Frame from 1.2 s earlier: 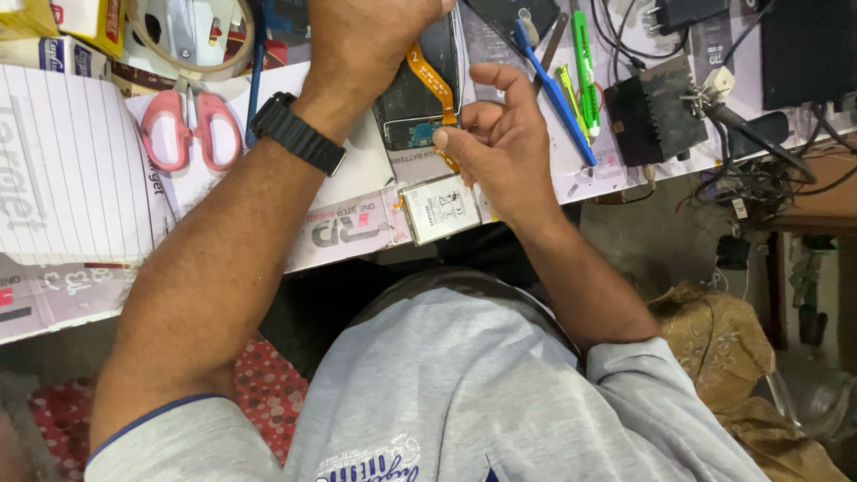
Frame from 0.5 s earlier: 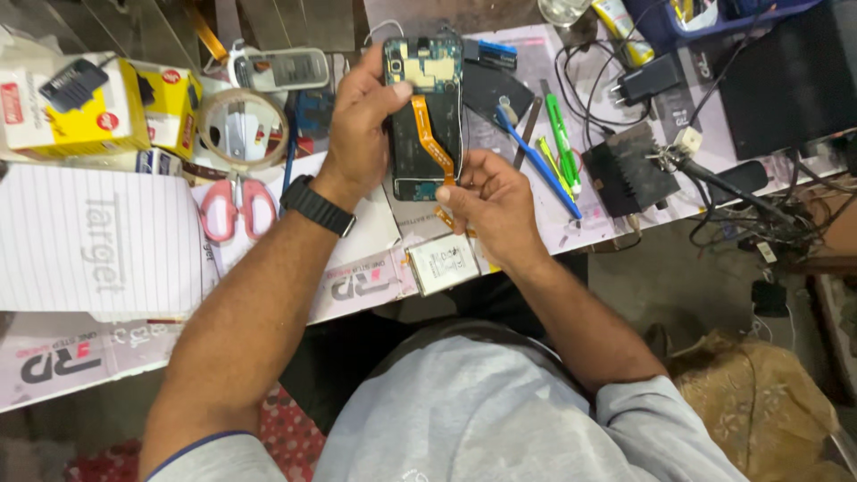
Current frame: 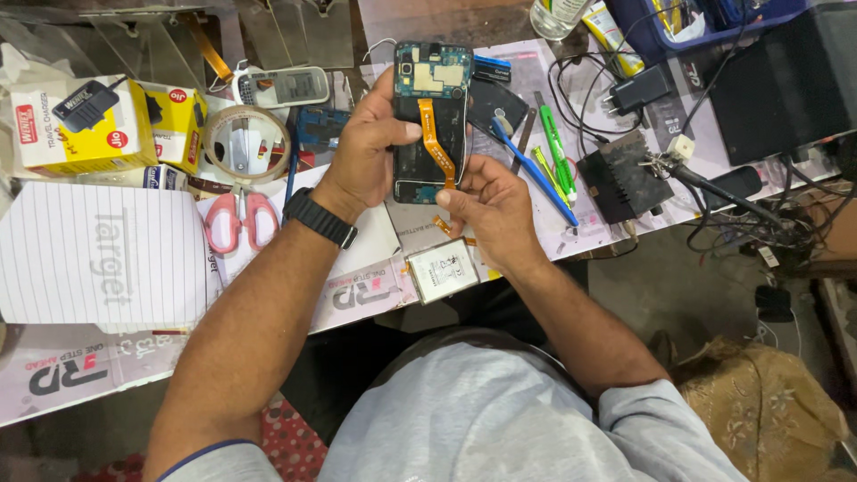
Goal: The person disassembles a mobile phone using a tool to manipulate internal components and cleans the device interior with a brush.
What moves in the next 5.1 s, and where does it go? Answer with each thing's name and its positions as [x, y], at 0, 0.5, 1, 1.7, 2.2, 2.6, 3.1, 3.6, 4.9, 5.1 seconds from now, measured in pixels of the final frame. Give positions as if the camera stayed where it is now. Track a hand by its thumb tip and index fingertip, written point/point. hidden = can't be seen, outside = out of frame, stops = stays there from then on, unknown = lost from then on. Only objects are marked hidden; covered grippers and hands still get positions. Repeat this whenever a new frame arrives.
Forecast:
opened smartphone with orange flex cable: [430, 123] [427, 124] [431, 123] [431, 135] [427, 140] [425, 141] [426, 145] [420, 146] [417, 134] [416, 134]
left hand: [413, 133]/[437, 69] [434, 127]/[440, 89] [414, 119]/[441, 86] [430, 137]/[444, 99] [414, 126]/[441, 86] [410, 119]/[438, 87] [405, 103]/[449, 111] [392, 95]/[445, 105] [387, 94]/[430, 102] [387, 94]/[427, 100]
right hand: [441, 196]/[443, 170] [439, 198]/[442, 174] [441, 196]/[446, 173] [443, 194]/[445, 173] [438, 201]/[440, 172] [439, 207]/[464, 156] [439, 183]/[442, 168] [455, 177]/[455, 170] [457, 181]/[474, 173] [457, 180]/[473, 174]

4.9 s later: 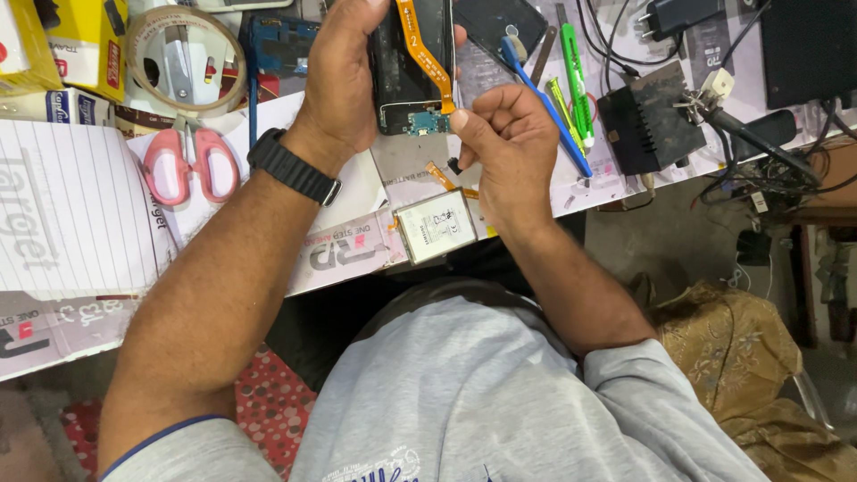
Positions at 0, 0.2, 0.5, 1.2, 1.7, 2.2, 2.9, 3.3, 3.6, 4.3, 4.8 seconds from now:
opened smartphone with orange flex cable: [412, 51] [411, 51] [413, 51] [412, 52] [413, 53] [426, 26] [436, 16] [434, 23] [435, 27] [427, 11] [432, 9]
small blue circuit board: [428, 123] [426, 124] [425, 121] [418, 115] [416, 123] [425, 99] [439, 96] [441, 94] [442, 93] [445, 90] [452, 92]
left hand: outside/[431, 5] outside/[427, 2] outside/[431, 5] outside/[431, 2] outside/[428, 3] [418, 37]/outside [435, 74]/outside [415, 26]/[451, 2] [416, 30]/[450, 11] [420, 93]/outside [426, 103]/outside
right hand: [457, 115]/[478, 106] [458, 114]/[477, 107] [453, 112]/[471, 105] [444, 109]/[462, 96] [439, 111]/[460, 88] [456, 88]/[469, 63] [460, 105]/[471, 74] [466, 90]/[478, 75] [472, 78]/[486, 67] [462, 105]/[473, 83] [453, 111]/[460, 75]

